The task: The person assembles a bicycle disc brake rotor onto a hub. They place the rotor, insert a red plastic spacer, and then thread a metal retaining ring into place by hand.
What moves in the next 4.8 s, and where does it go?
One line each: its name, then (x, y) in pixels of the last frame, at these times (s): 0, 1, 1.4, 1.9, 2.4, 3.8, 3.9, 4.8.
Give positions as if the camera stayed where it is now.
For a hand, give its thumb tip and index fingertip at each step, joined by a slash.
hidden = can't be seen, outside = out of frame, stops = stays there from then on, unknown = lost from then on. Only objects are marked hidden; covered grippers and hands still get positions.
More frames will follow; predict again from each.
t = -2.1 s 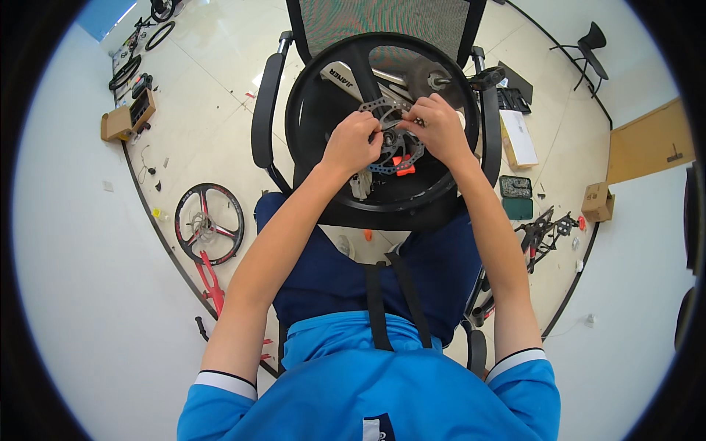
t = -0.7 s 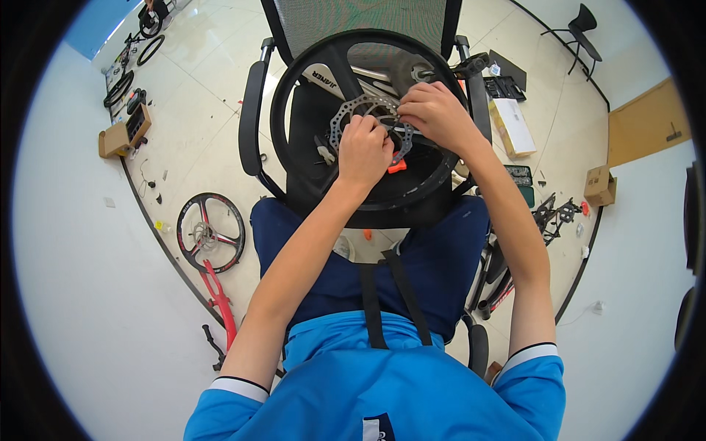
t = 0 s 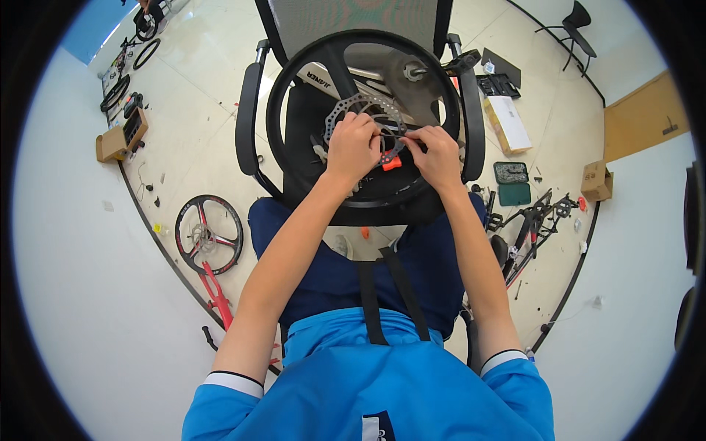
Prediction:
black L-shaped hex key: (393, 136) (411, 144) (420, 173) (417, 178) (413, 192) (390, 146) (401, 136) (375, 143)
small rotor bolt: hidden hidden (371, 202) (359, 142) (360, 140) (360, 136) stops
left hand: (377, 137)/(375, 134) (369, 183)/(367, 180) (379, 201)/(375, 197) (357, 141)/(354, 137) (356, 139)/(353, 134) (357, 138)/(355, 131) stops
right hand: (406, 140)/(411, 137) (421, 149)/(418, 146) (425, 182)/(420, 180) (418, 191)/(412, 192) (414, 205)/(410, 203) (388, 145)/(388, 147) (388, 138)/(389, 140) (372, 144)/(368, 134)

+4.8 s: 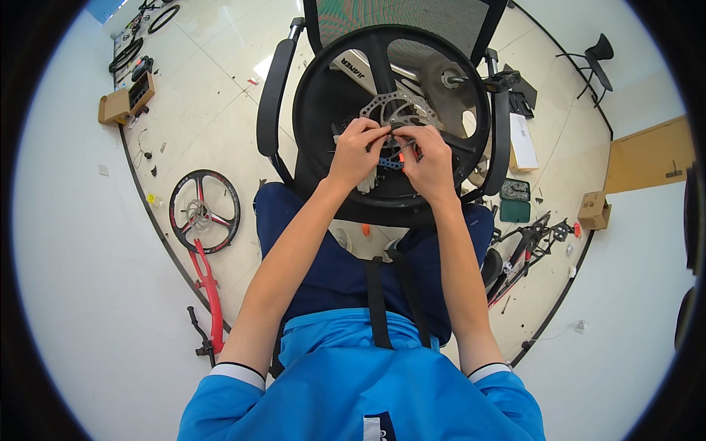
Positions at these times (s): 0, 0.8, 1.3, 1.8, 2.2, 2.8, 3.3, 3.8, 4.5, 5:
black L-shaped hex key: (406, 143) (398, 139) (398, 140) (397, 142) (403, 145) (404, 149) hidden hidden (397, 118) (390, 125)
right hand: (402, 144)/(401, 134) (391, 139)/(399, 136) (394, 146)/(390, 135) (389, 143)/(387, 132) (390, 146)/(393, 136) (388, 147)/(392, 135) (388, 145)/(390, 135) (390, 140)/(388, 126) (398, 125)/(400, 118) (404, 128)/(399, 124)

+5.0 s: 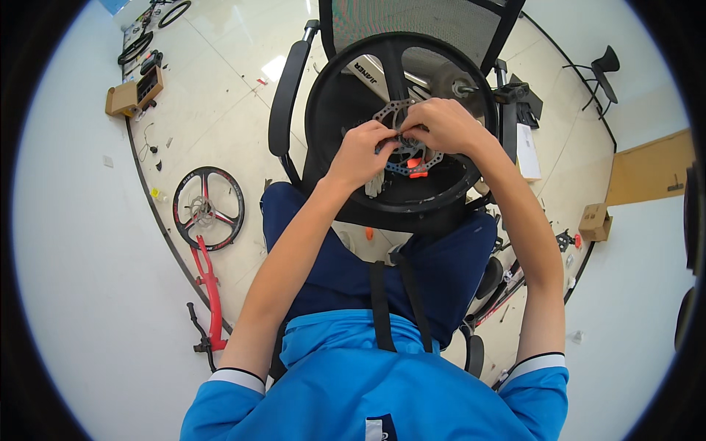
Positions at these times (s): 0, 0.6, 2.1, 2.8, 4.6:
left hand: (395, 143)/(396, 133) (398, 143)/(391, 144) stops
right hand: (414, 135)/(409, 131) (407, 110)/(403, 106) (391, 112)/(386, 101) (377, 106)/(380, 105) (387, 116)/(382, 103)

